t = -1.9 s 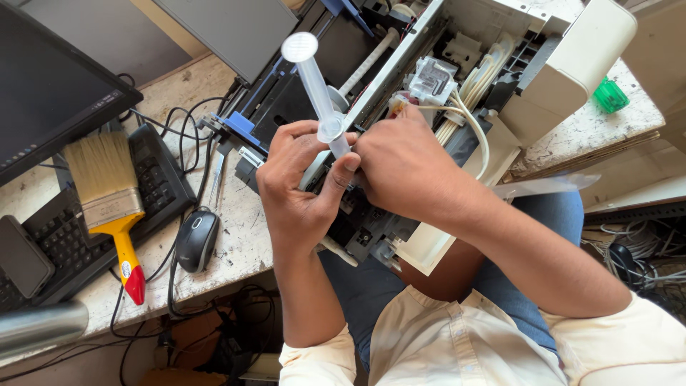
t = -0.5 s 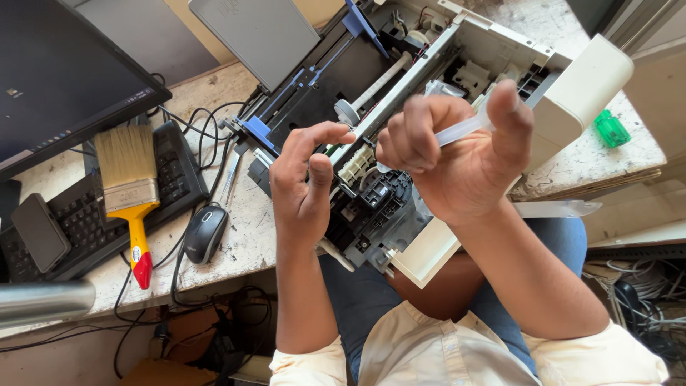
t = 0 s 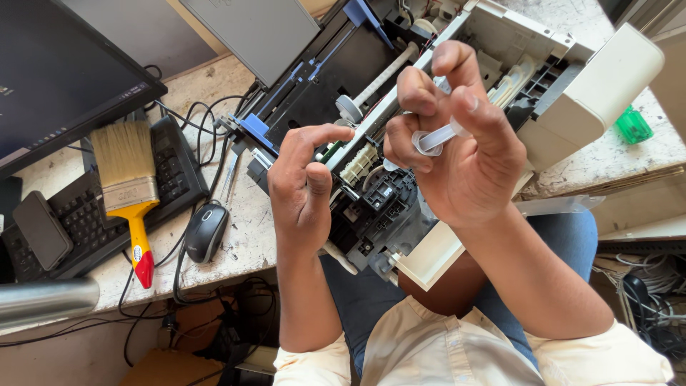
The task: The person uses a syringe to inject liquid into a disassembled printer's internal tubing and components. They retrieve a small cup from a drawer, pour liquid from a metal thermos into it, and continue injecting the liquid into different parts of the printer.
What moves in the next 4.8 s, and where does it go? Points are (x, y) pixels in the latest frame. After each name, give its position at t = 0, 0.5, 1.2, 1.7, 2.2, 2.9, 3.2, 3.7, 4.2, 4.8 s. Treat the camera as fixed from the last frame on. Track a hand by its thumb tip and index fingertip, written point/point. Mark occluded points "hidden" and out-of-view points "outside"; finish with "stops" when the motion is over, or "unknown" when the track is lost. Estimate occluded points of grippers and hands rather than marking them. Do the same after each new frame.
clear plastic syringe with tube: (429, 143) (415, 132) (429, 172) (424, 169) (426, 161) (419, 139) (457, 127) outside outside (662, 143)
wooden drawer: hidden hidden hidden hidden hidden hidden hidden (535, 270) (520, 244) (540, 274)
left hand: (318, 169)/(347, 136) (324, 166)/(348, 134) (377, 190)/(360, 178) (373, 181)/(362, 168) (365, 185)/(364, 176) (361, 173)/(362, 158) (398, 179)/(369, 152) (482, 333)/(471, 321) (519, 299)/(499, 278) (457, 335)/(442, 337)
right hand: (469, 98)/(441, 83) (428, 123)/(475, 81) (391, 190)/(402, 160) (400, 189)/(397, 171) (411, 177)/(402, 161) (392, 160)/(400, 145) (413, 154)/(416, 139) (656, 210)/(612, 192) outside/(680, 163) (627, 152)/(641, 181)

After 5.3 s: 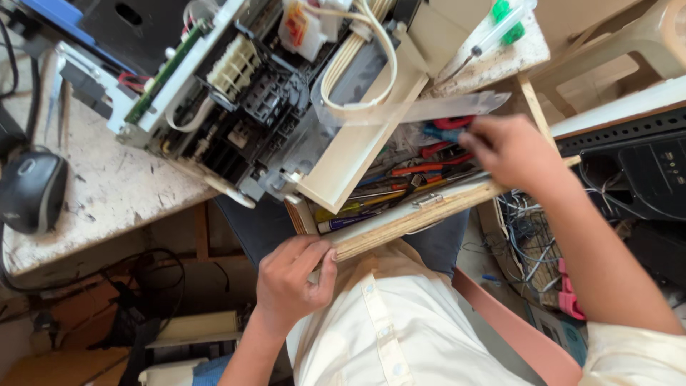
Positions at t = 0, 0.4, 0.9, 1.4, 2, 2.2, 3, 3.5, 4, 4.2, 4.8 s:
wooden drawer: (423, 177) (421, 194) (432, 205) (437, 217) (447, 253) (441, 265) (426, 252) (348, 215) (314, 179) stops
small red paper cup: hidden hidden hidden hidden (321, 216) (321, 216) (361, 206) (281, 252) (128, 211) (119, 203) (116, 190)
steel thermos bottle: outside outside outside outside outside outside outside outside outside outside (39, 380)
left hand: (331, 249)/(328, 245) (330, 290)/(331, 294) (337, 293)/(336, 299) (342, 293)/(341, 297) outside (380, 383)/(376, 384) (353, 338)/(350, 338) (219, 234)/(190, 207) outside outside (145, 359)/(86, 299)
right hand: (464, 140)/(478, 145) (469, 186)/(473, 178) (469, 211)/(476, 199) (483, 186)/(487, 180) (504, 257)/(504, 252) (492, 271)/(489, 259) (387, 210)/(378, 203) (309, 241)/(297, 240) (142, 219)/(144, 209) (135, 214)/(107, 188) outside/(47, 298)

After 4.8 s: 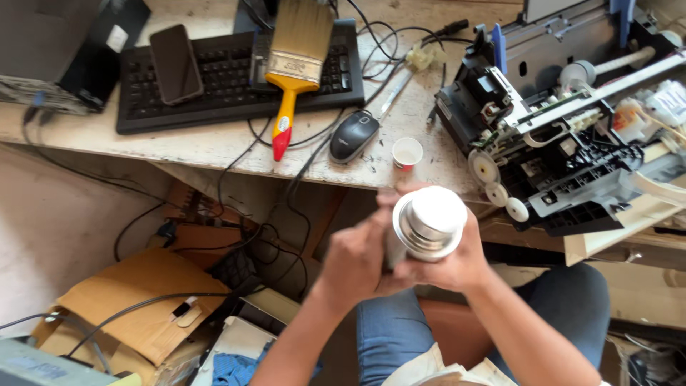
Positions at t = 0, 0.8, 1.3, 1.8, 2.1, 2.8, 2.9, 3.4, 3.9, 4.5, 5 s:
small red paper cup: (406, 153) (406, 153) (406, 153) (406, 153) (406, 153) (406, 153) (406, 153) (420, 157) (421, 166) stops
steel thermos bottle: (423, 236) (455, 233) (441, 228) (448, 231) (449, 222) (468, 208) (466, 204) (468, 194) (473, 195) stops
steel thermos cap: (435, 212) (452, 205) (429, 203) (440, 197) (441, 201) (395, 138) (394, 150) (402, 159) (396, 167) stops
left hand: (421, 274)/(386, 207) (430, 260)/(447, 214) (448, 216)/(419, 203) (458, 219)/(445, 208) (451, 196)/(423, 202) (385, 154)/(393, 139) (401, 152)/(390, 154) (422, 173)/(410, 138) (422, 185)/(413, 148) stops
right hand: (398, 274)/(403, 190) (418, 251)/(454, 206) (411, 251)/(445, 202) (417, 244)/(449, 207) (416, 238)/(455, 199) (433, 229)/(477, 198) (431, 226)/(476, 191) (434, 209)/(472, 164) (439, 209)/(472, 157) (445, 206)/(466, 155) (445, 211)/(467, 156)

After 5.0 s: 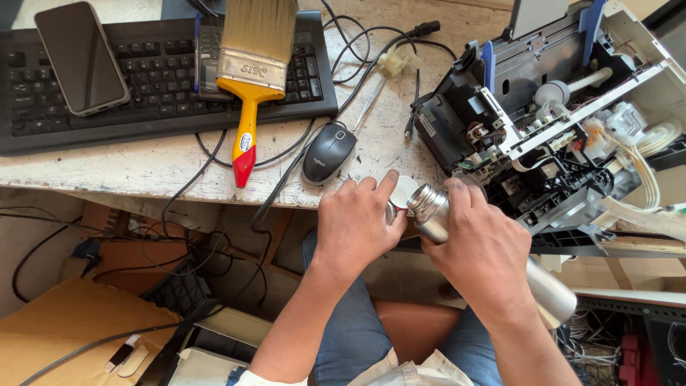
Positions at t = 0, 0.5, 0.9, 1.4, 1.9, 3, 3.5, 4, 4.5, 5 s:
steel thermos bottle: (488, 254) (493, 255) (495, 256) (499, 257) (487, 257) (377, 325) (305, 377) (320, 375) outside outside
steel thermos cap: (389, 213) (389, 213) (389, 213) (389, 213) (390, 212) (336, 289) (270, 309) (291, 316) (308, 350) (297, 352)
left hand: (404, 212)/(394, 171) (403, 212)/(393, 171) (403, 212)/(393, 171) (402, 211)/(393, 170) (403, 210)/(393, 171) (358, 269)/(321, 246) (286, 288)/(267, 265) (296, 287)/(280, 273) (317, 337)/(304, 303) (266, 347)/(285, 308)
right hand: (429, 241)/(453, 183) (430, 241)/(452, 182) (430, 239)/(452, 182) (432, 238)/(452, 185) (423, 234)/(461, 179) (337, 286)/(335, 237) (281, 314)/(267, 245) (288, 322)/(291, 239) (318, 347)/(286, 249) (296, 320)/(294, 222)

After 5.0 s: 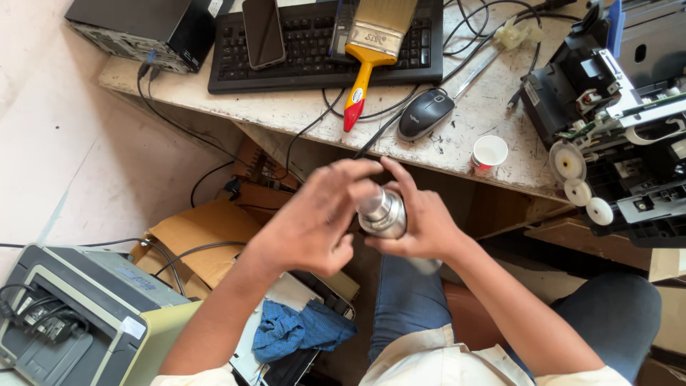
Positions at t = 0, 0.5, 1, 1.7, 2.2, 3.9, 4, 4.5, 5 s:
clear plastic syringe with tube: hidden hidden hidden hidden hidden outside outside (556, 112) (524, 116)
steel thermos bottle: (390, 222) (358, 185) (282, 101) (209, 65) (251, 102) (271, 53) stops
steel thermos cap: (371, 202) (353, 160) (273, 52) hidden hidden outside stops
left hand: (346, 233)/(367, 192) (335, 196)/(377, 153) (317, 137)/(275, 94) (240, 77)/(182, 66) (259, 102)/(227, 93) (463, 108)/(463, 110) (471, 98)/(475, 102) (499, 121)/(512, 109) (513, 143)/(511, 128)
right hand: (372, 242)/(387, 155) (348, 205)/(367, 114) (268, 121)/(325, 17) (467, 263)/(475, 278) (452, 249)/(459, 240) outside outside (582, 128)/(547, 98) (555, 115)/(537, 90)

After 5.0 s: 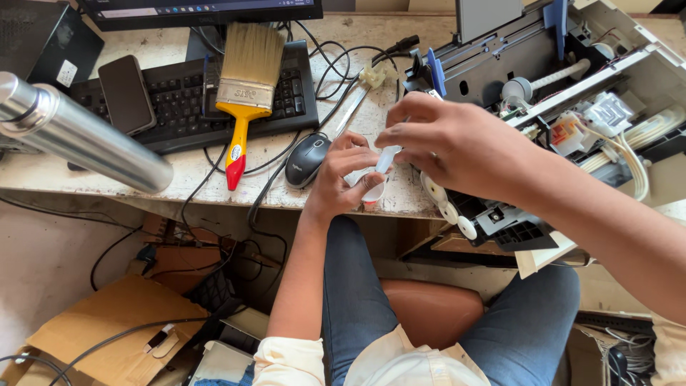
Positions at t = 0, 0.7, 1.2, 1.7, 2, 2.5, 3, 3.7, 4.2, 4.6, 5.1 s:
clear plastic syringe with tube: (386, 159) (389, 162) (389, 161) (390, 158) (390, 158) (405, 140) (543, 146) (557, 290) (457, 282) (450, 272) (457, 288)
black printer pump unit: (526, 177) (526, 177) (526, 177) (526, 177) (526, 177) (526, 177) (526, 177) (526, 177) (526, 177) (528, 171) (493, 186)
left hand: (388, 180)/(385, 164) (391, 182)/(382, 167) (390, 182)/(384, 165) (390, 181)/(387, 164) (390, 181)/(388, 162) (379, 177)/(386, 152) (328, 162)/(335, 146) (559, 290)/(615, 293) (469, 268)/(494, 284) (463, 265)/(485, 276) (473, 279)/(490, 296)
right hand: (405, 160)/(382, 141) (411, 160)/(388, 144) (411, 159)/(392, 141) (406, 159)/(392, 137) (405, 160)/(394, 138) (420, 147)/(411, 127) (583, 148)/(593, 137) (563, 334)/(607, 360) (576, 173)/(591, 154) (554, 158)/(555, 151) (531, 163)/(514, 167)

